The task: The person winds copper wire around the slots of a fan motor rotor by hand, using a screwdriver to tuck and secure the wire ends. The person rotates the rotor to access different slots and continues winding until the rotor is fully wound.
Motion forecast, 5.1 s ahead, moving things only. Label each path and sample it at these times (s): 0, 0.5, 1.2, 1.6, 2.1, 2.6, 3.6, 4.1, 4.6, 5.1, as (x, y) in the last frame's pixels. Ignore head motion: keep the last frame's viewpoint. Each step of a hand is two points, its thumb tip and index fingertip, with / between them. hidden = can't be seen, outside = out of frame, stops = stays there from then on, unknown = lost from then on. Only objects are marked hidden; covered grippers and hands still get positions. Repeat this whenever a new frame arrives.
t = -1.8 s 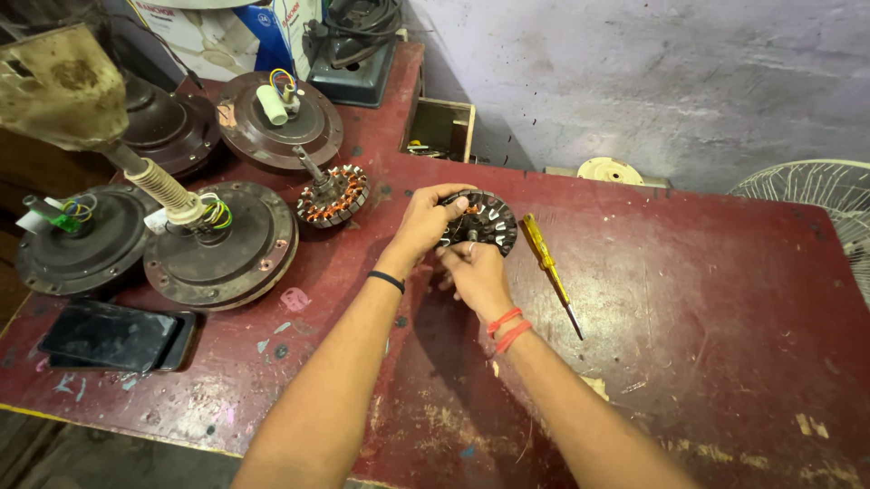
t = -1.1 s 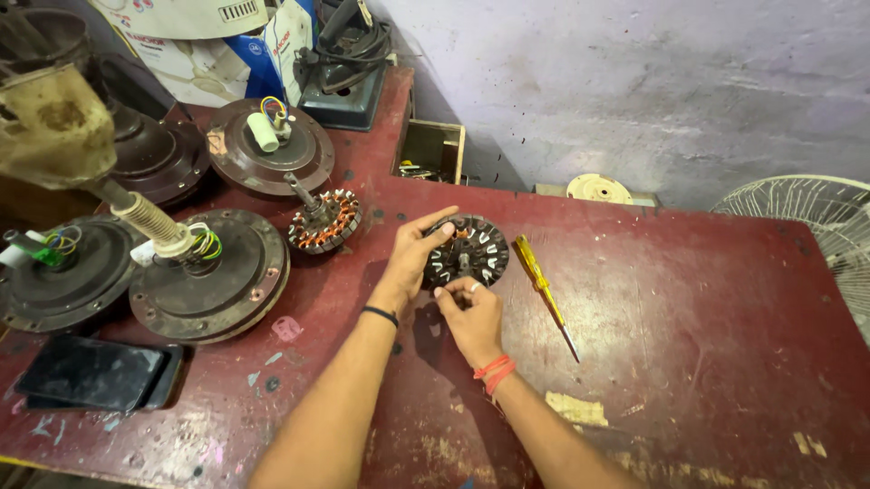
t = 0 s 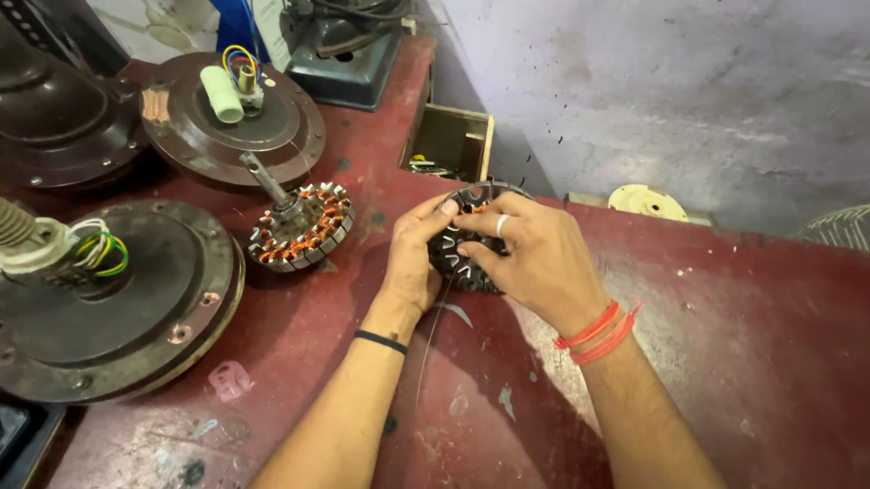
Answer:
black slotted fan motor rotor: (478, 239) (487, 238) (474, 241) (483, 241) (479, 245) (477, 245) (501, 248) stops
thin copper wire strand: (430, 340) (438, 301) (427, 329) (432, 320) (439, 309) (422, 367) (489, 305) (498, 336) (493, 336) (492, 323)
left hand: (451, 209)/(473, 198) (463, 211)/(475, 198) (436, 200)/(468, 196) (463, 216)/(474, 198) (457, 213)/(470, 197) (451, 213)/(449, 189) (479, 243)/(487, 218) (492, 267)/(514, 239) (501, 249)/(505, 221) (481, 242)/(495, 222)
right hand: (467, 251)/(458, 221) (450, 315)/(427, 301) (463, 244)/(456, 221) (427, 344)/(422, 337) (486, 243)/(464, 218) (480, 247)/(475, 235) (516, 197)/(517, 192) (531, 189)/(536, 185) (535, 198)/(517, 190) (525, 216)/(515, 197)

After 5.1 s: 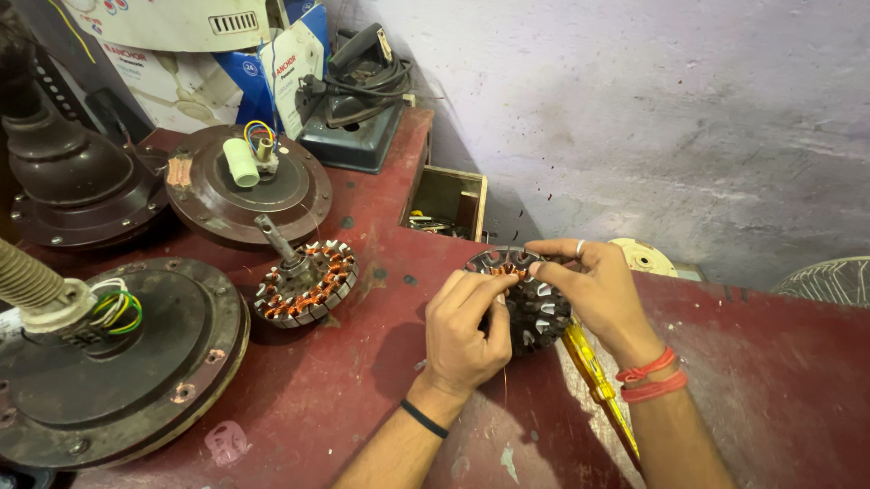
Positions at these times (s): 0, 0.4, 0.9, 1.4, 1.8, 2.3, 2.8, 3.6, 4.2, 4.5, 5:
thin copper wire strand: (506, 380) (495, 373) (500, 374) (506, 378) (503, 379) (501, 369) (495, 347) (510, 399) (503, 384) (522, 367) hidden
left hand: (496, 295)/(511, 275) (502, 278)/(493, 258) (487, 283)/(496, 264) (483, 296)/(498, 276) (484, 297)/(494, 291) (481, 306)/(488, 313) (478, 316)/(480, 328) (516, 307)/(502, 323) (515, 289)/(505, 294) (529, 310)/(512, 310) (529, 302)/(531, 290)
right hand: (537, 269)/(527, 250) (532, 274)/(521, 260) (537, 270)/(521, 266) (537, 274)/(531, 233) (527, 282)/(525, 245) (524, 284)/(523, 246) (526, 282)/(536, 243) (548, 323)/(539, 306) (546, 307)/(542, 298) (558, 271)/(553, 267) (546, 268)/(540, 261)

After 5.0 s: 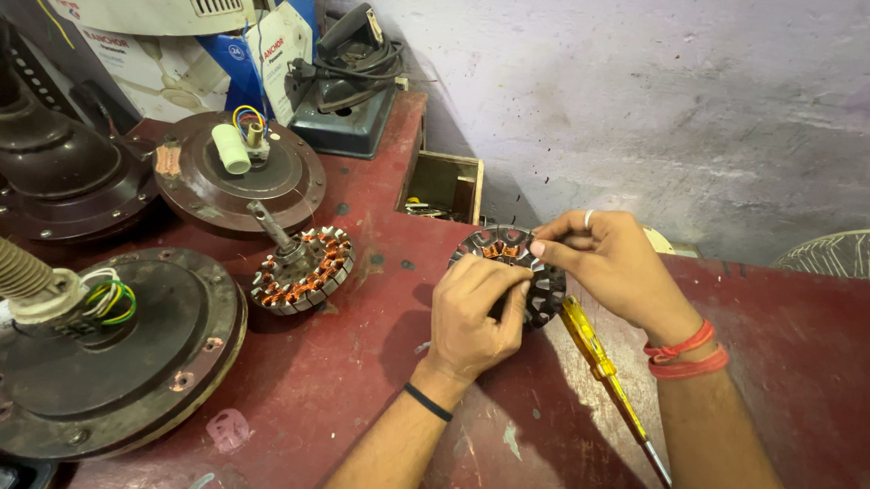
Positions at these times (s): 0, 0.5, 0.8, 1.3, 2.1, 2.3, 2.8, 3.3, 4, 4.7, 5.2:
thin copper wire strand: hidden hidden hidden (503, 222) (480, 325) (473, 353) (455, 431) (483, 275) (494, 303) (504, 332) (496, 318)
left hand: (525, 281)/(527, 268) (508, 259)/(509, 231) (504, 263)/(508, 245) (506, 261)/(511, 238) (494, 252)/(495, 233) (493, 251)/(493, 234) (485, 261)/(491, 259) (482, 273)/(489, 282) (478, 285)/(484, 276) (509, 290)/(502, 305) (504, 280)/(504, 291)
right hand: (541, 248)/(536, 241) (533, 248)/(529, 230) (537, 237)/(522, 223) (539, 232)/(514, 220) (541, 225)/(515, 224) (537, 228)/(514, 231) (536, 221)/(518, 240) (518, 254)/(519, 229) (516, 276)/(512, 263) (525, 288)/(514, 273) (529, 290)/(521, 278)

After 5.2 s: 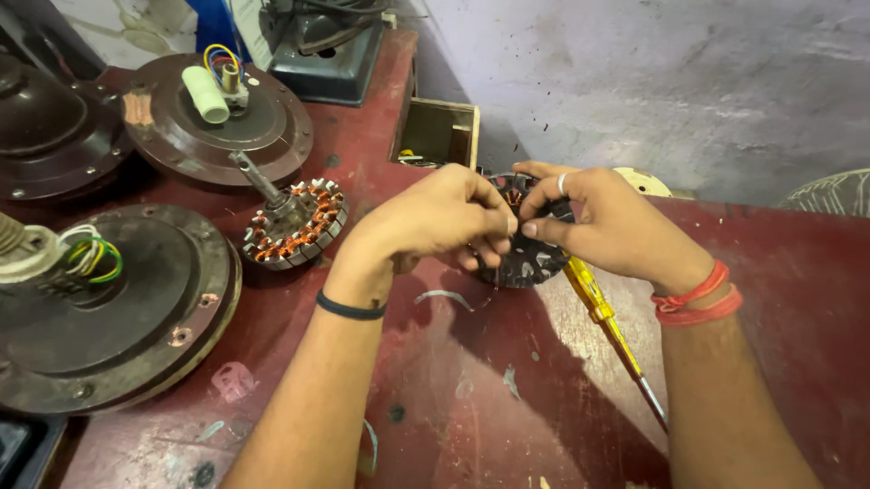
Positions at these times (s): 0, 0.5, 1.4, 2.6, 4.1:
thin copper wire strand: (498, 265) (472, 300) (474, 311) (481, 311) (514, 230)
left hand: (507, 225)/(507, 237) (513, 167)/(522, 191) (508, 189)/(518, 209) (502, 173)/(509, 199) (503, 248)/(502, 259)
right hand: (532, 235)/(524, 224) (534, 229)/(532, 227) (544, 205)/(535, 164) (531, 215)/(519, 189) (527, 208)/(523, 177)

